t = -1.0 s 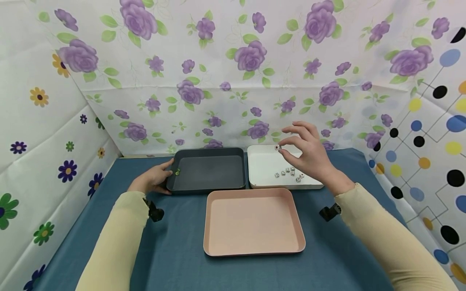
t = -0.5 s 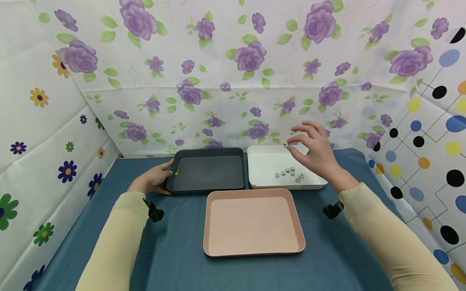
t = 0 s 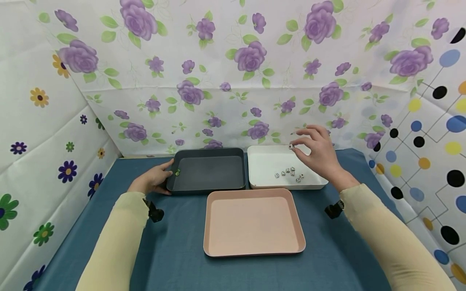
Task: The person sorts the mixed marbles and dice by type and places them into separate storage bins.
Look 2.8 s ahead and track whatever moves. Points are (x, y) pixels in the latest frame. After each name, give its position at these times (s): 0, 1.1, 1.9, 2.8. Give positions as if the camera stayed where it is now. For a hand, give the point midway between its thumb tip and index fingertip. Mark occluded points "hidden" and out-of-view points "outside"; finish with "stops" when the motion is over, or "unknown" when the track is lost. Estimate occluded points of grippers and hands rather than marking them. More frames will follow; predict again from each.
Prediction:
small white die: (291, 146) (290, 165) (289, 173) (291, 178)
right hand: (290, 147) (288, 166) (287, 173) (288, 166)

